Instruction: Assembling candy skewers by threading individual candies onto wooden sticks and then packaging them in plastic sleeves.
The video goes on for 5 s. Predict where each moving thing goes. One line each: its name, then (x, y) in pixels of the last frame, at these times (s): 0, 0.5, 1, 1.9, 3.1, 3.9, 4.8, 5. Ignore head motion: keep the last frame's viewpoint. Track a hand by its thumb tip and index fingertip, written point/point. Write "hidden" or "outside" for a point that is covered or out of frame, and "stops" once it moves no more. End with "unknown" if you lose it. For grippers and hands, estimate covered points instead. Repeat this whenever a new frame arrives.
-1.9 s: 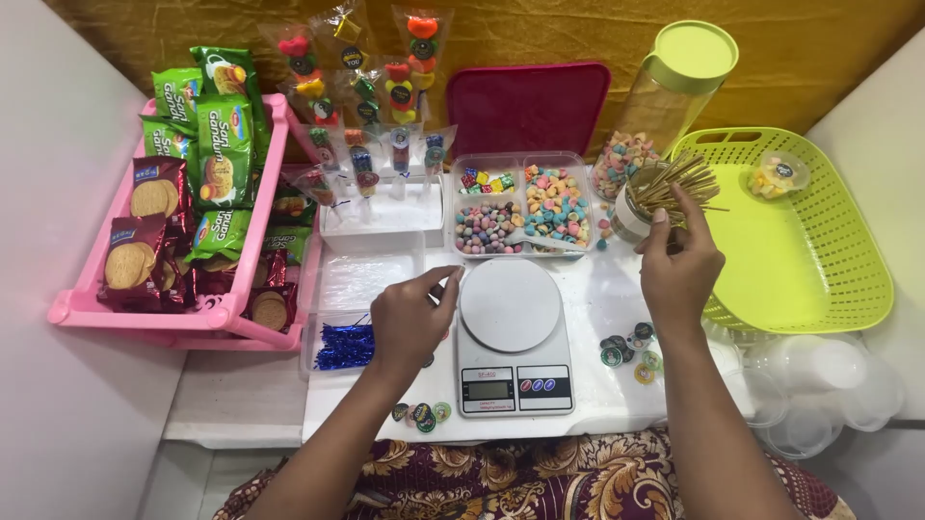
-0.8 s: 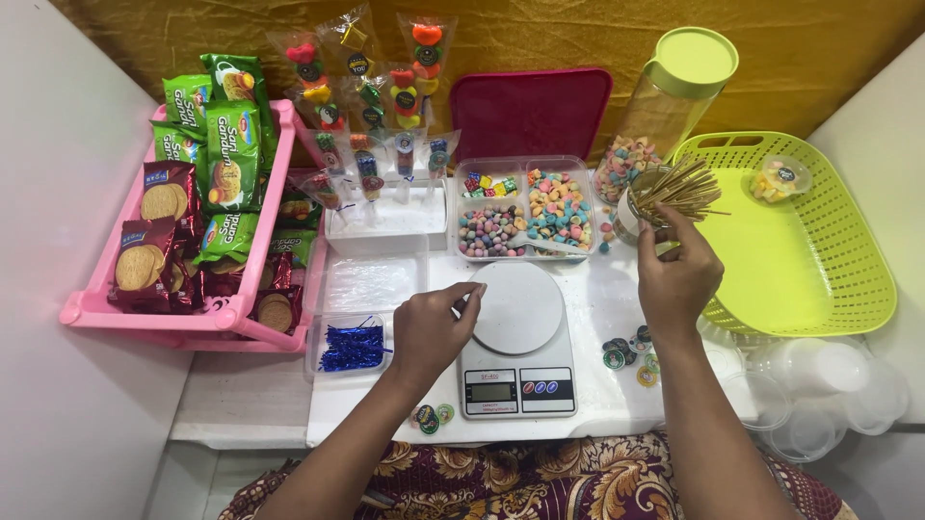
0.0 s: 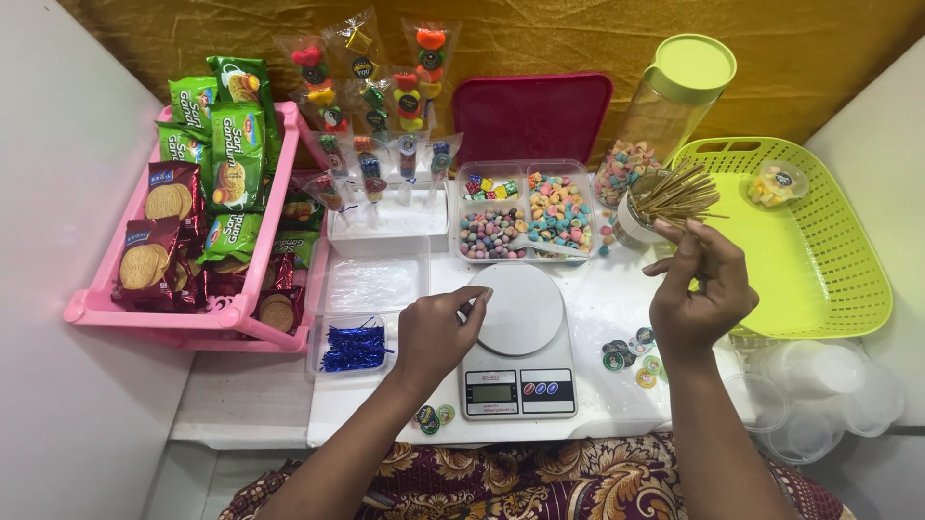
wooden skewer: (711, 211) (722, 196) (586, 248) (582, 244) (566, 248) (518, 297) (492, 308) (493, 308)
orange wrapped candy: hidden hidden hidden hidden (516, 227) (475, 251) (467, 247) (468, 247)
left hand: (480, 297)/(481, 294) (481, 285)/(484, 267) (512, 234)/(519, 215) (524, 184)/(526, 174) (506, 221)/(510, 212) (470, 262)/(474, 246) (458, 256)/(463, 242) (458, 256)/(463, 242)
right hand: (690, 231)/(687, 220) (637, 250)/(637, 248) (617, 257)/(643, 237) (607, 257)/(624, 238) (569, 276)/(584, 244) (527, 326)/(513, 317) (510, 349)/(495, 344) (509, 350)/(495, 345)

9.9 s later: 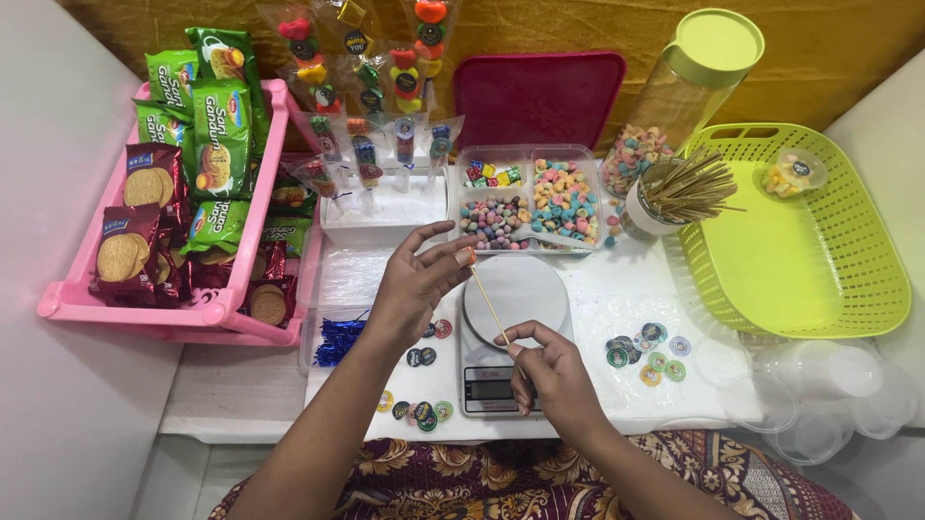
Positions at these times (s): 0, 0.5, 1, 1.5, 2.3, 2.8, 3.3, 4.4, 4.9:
wooden skewer: (497, 316) (494, 315) (496, 314) (503, 312) (523, 308) (532, 294) (543, 288) (540, 287) (515, 299)
orange wrapped candy: (471, 257) (470, 255) (468, 252) (482, 265) (523, 293) (532, 292) (543, 288) (540, 288) (519, 305)
red wrapped candy: hidden hidden hidden hidden hidden hidden hidden (497, 219) (481, 238)
left hand: (460, 257)/(452, 226) (463, 259)/(449, 233) (463, 260)/(454, 235) (481, 278)/(474, 249) (520, 310)/(512, 277) (480, 259)/(479, 243) (475, 169)/(481, 171) (497, 231)/(504, 226) (472, 235)/(481, 224)
right hand: (513, 347)/(496, 345) (510, 351)/(493, 347) (510, 351)/(499, 336) (515, 350)/(507, 332) (528, 329)/(515, 327) (535, 322)/(522, 318) (546, 315)/(532, 314) (544, 315)/(527, 315) (525, 331)/(511, 335)

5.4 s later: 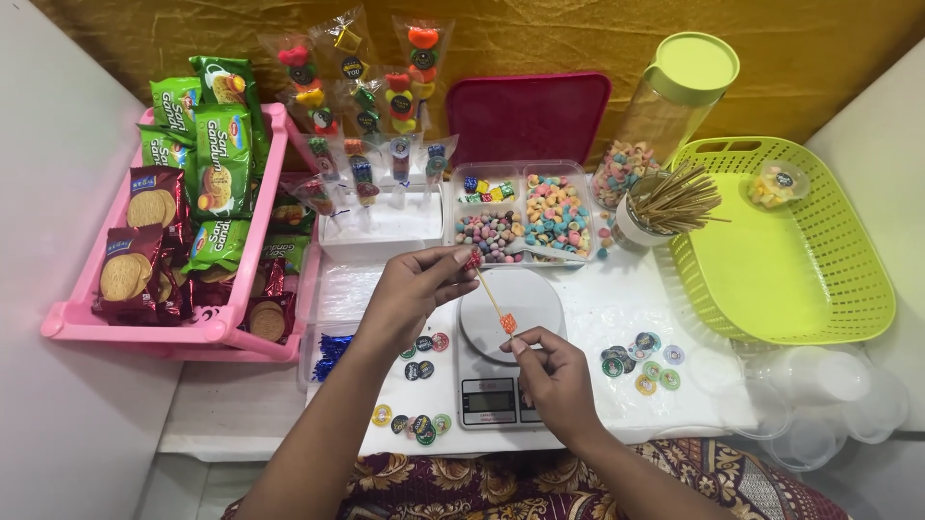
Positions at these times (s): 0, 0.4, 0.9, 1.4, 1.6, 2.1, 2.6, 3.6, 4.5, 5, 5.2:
red wrapped candy: (473, 260) (469, 261) (471, 265) (470, 264) (471, 263) (472, 263) (471, 264) (474, 273) (485, 283) (511, 306) (511, 304)
left hand: (461, 256)/(474, 255) (458, 258)/(470, 258) (457, 259)/(470, 262) (458, 259)/(470, 263) (457, 259)/(471, 263) (460, 260)/(471, 271) (463, 263)/(474, 269) (472, 273)/(474, 267) (478, 283)/(483, 271) (504, 315)/(513, 300) (501, 310)/(513, 290)
right hand: (516, 348)/(501, 354) (515, 351)/(504, 354) (516, 349)/(506, 362) (515, 352)/(508, 364) (515, 352)/(507, 364) (515, 351)/(508, 363) (516, 351)/(509, 363) (514, 354)/(514, 374) (515, 351)/(517, 368) (521, 344)/(515, 354) (529, 338)/(513, 349)

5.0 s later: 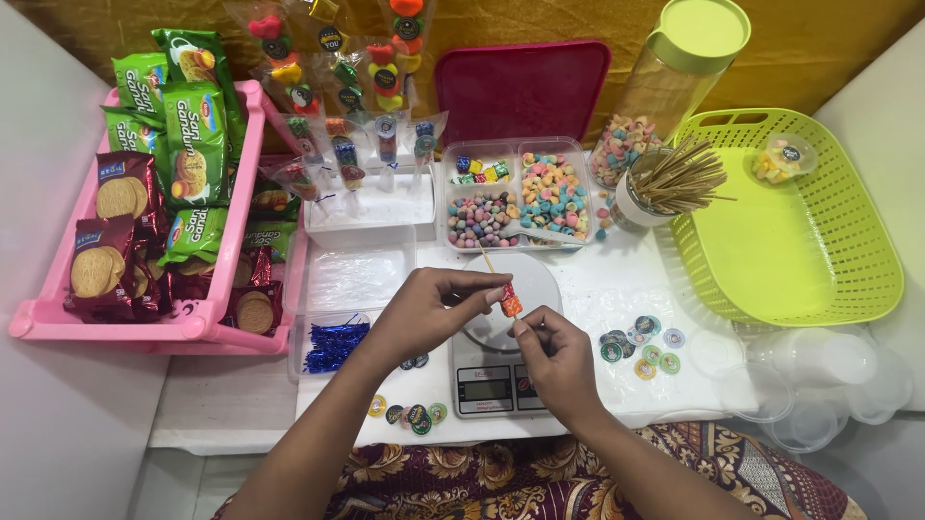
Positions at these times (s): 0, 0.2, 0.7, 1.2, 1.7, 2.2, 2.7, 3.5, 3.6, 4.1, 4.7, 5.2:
wooden skewer: (510, 305) (512, 303) (513, 303) (517, 303) (520, 301) (524, 300) (536, 290) (544, 283) stops
orange wrapped candy: (512, 306) (512, 303) (514, 307) (519, 307) (522, 306) (525, 303) (538, 294) (545, 287) stops
red wrapped candy: (506, 292) (506, 290) (509, 293) (513, 292) (516, 291) (519, 289) (533, 278) (541, 273) stops
left hand: (498, 302)/(507, 286) (495, 297)/(507, 276) (498, 304)/(509, 279) (497, 303)/(511, 278) (479, 278)/(492, 232) (457, 260)/(460, 209) (487, 229)/(497, 205) (487, 164)/(508, 150) (488, 172)/(507, 157) (484, 162)/(505, 157) (486, 151)/(497, 149) (507, 212)/(509, 196)
right hand: (517, 331)/(511, 341) (524, 324)/(509, 336) (519, 316)/(502, 331) (524, 315)/(513, 342) (525, 314)/(522, 353) (529, 309)/(527, 356) (543, 301)/(536, 347) (548, 303)/(544, 335) stops

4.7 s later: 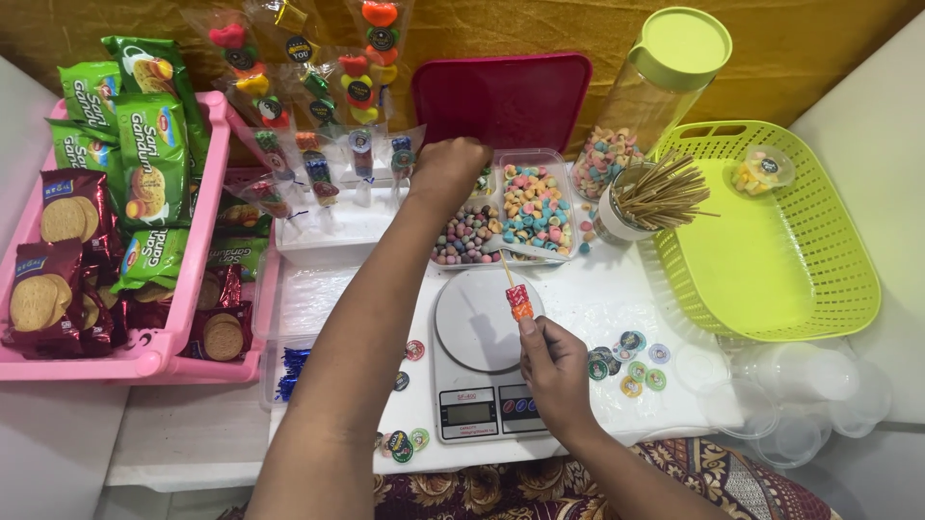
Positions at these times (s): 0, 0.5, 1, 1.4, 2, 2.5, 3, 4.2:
wooden skewer: (520, 306) (522, 309) (509, 314) (502, 316) (498, 321) (499, 321) (500, 320) (510, 316)
orange wrapped candy: (522, 311) (524, 313) (510, 318) (503, 321) (500, 325) (500, 326) (502, 325) (513, 321)
red wrapped candy: (517, 295) (519, 298) (505, 303) (497, 306) (493, 310) (492, 311) (494, 310) (505, 306)
green wrapped candy: hidden (482, 232) (462, 254) (464, 259) (468, 259) (469, 263) (477, 269) (499, 289)
left hand: (463, 168)/(473, 167) (484, 236)/(485, 219) (457, 256)/(468, 234) (451, 255)/(464, 245) (453, 258)/(467, 252) (462, 267)/(472, 254) (473, 277)/(477, 256) (453, 243)/(455, 225)
right hand: (525, 326)/(523, 360) (526, 328)/(523, 363) (514, 333)/(513, 369) (508, 335)/(511, 373) (505, 340)/(508, 378) (504, 340)/(507, 381) (506, 339)/(510, 380) (515, 336)/(518, 375)

